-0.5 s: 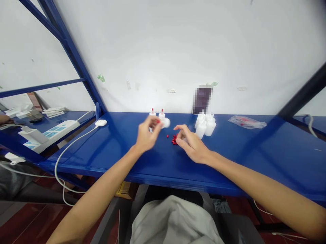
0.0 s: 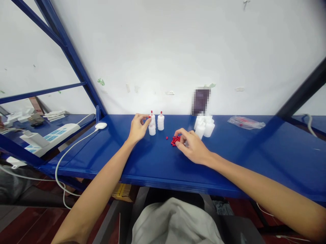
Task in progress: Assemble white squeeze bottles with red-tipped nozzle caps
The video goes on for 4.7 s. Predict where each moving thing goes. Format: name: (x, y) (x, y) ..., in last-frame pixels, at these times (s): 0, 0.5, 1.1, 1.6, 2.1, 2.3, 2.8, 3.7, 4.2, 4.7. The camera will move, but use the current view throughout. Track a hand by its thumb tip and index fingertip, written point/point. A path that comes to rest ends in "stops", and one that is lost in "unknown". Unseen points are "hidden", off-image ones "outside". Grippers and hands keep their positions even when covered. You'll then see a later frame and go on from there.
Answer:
white squeeze bottle: hidden (184, 140) (185, 138) (184, 143) (168, 132) (163, 129) (152, 121) hidden hidden hidden
white squeeze bottle: hidden hidden hidden hidden hidden hidden (205, 125) (191, 136) (193, 136) (203, 128)
small red nozzle cap: (167, 138) (167, 138) (171, 134) (176, 132) (163, 124) (158, 121) (148, 115) hidden hidden hidden
left hand: (151, 119)/(151, 118) (164, 138)/(166, 136) (170, 141)/(173, 137) (178, 135)/(176, 133) (182, 143)/(181, 141) (187, 145)/(185, 143) (150, 116)/(149, 114) (169, 143)/(171, 142) (194, 162)/(194, 157) (210, 156)/(208, 155)
right hand: (177, 142)/(175, 140) (180, 139)/(177, 139) (180, 132)/(175, 135) (180, 133)/(183, 149) (177, 139)/(187, 151) (178, 139)/(186, 151) (200, 124)/(205, 123) (186, 136)/(185, 133) (189, 137)/(189, 136) (196, 122)/(198, 124)

